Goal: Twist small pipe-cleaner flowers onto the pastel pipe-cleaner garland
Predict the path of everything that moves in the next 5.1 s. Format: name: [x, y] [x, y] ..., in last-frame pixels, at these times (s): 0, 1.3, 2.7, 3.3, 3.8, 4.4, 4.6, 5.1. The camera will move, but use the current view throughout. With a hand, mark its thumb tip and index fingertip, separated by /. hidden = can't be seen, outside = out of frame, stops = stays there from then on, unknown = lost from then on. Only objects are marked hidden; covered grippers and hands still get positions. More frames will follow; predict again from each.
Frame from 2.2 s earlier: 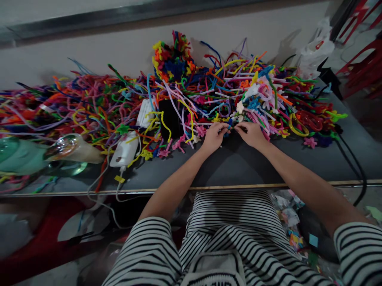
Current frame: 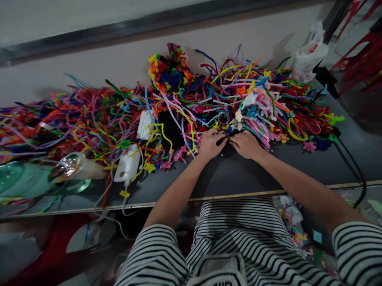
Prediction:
blue pipe-cleaner flower with green stem: [229, 135] [228, 136] [228, 141] [226, 138] [265, 64] [264, 83] stops
left hand: [226, 139]/[226, 137] [225, 136]/[226, 138] [226, 140]/[226, 146] [213, 136]/[220, 138] [218, 136]/[218, 126] [219, 139]/[224, 138] [222, 144]/[222, 150] [213, 138]/[217, 143]
right hand: [230, 142]/[229, 142] [233, 137]/[230, 137] [232, 144]/[229, 144] [233, 140]/[230, 140] [283, 93]/[271, 94] unknown

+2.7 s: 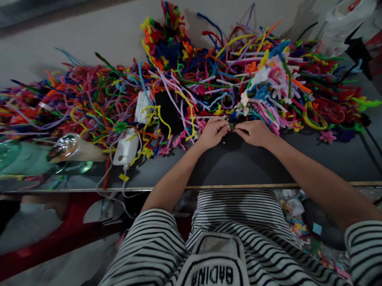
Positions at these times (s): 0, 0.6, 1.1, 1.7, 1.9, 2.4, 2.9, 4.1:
blue pipe-cleaner flower with green stem: [232, 127] [229, 124] [290, 10] [283, 51] stops
small white pipe-cleaner flower: hidden hidden [223, 121] [223, 121] [223, 121] [224, 120] [226, 121] [238, 121]
left hand: [229, 126]/[229, 133] [215, 121]/[223, 124] [220, 120]/[221, 109] [221, 124]/[227, 124] [225, 130]/[225, 137] [214, 124]/[219, 129] [226, 119]/[224, 121] [235, 122]/[234, 124]
right hand: [236, 131]/[232, 131] [237, 126]/[234, 127] [312, 54]/[291, 62] unknown

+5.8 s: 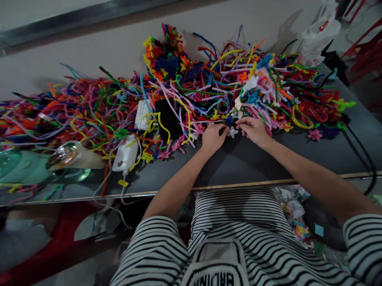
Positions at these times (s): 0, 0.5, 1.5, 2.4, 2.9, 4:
left hand: [228, 128]/[228, 130] [226, 129]/[228, 128] [236, 142]/[253, 149] [237, 145]/[250, 149] [236, 148]/[246, 153] [237, 147]/[244, 156]
right hand: [237, 124]/[235, 124] [236, 128]/[235, 124] [233, 134]/[236, 136] [231, 136]/[240, 137] [230, 140]/[243, 137] [235, 139]/[241, 136]

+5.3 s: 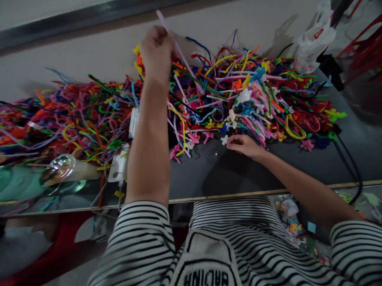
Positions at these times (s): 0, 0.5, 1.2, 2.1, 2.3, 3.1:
lavender pipe cleaner: hidden [215, 75] [231, 134] [240, 142] [238, 144] [240, 146]
right hand: [225, 146]/[227, 146] [226, 144]/[227, 143] [232, 138]/[232, 142] [240, 127]/[239, 134] [236, 129]/[237, 133] [242, 127]/[240, 121]

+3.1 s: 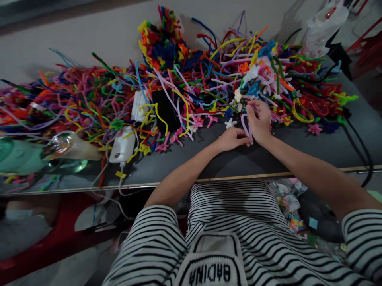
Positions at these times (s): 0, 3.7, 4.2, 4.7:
lavender pipe cleaner: [246, 127] [223, 97] [224, 97] [233, 101]
scissors with yellow and red handles: [305, 107] hidden [267, 114] [252, 112]
left hand: [255, 140]/[251, 143] [225, 110]/[229, 114] [225, 110]/[230, 114] [231, 114]/[235, 117]

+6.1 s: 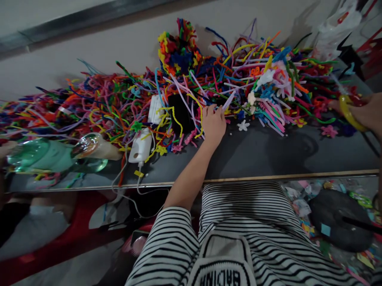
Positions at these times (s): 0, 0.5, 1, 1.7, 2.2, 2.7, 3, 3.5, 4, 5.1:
small white pipe-cleaner flower: [243, 126] [243, 126] [240, 120] [241, 115] [245, 117] stops
lavender pipe cleaner: [229, 102] [255, 115] [254, 109] [256, 114] [255, 114] [250, 118] [249, 118] [246, 116] [248, 116] hidden
left hand: [224, 110]/[225, 110] [244, 124]/[247, 123] [246, 125]/[241, 112] [237, 114]/[238, 113] [244, 119]/[244, 116] [243, 121]/[243, 118] [245, 120]/[243, 119] [242, 118]/[242, 116] [244, 117]/[244, 113] [244, 120]/[245, 123]

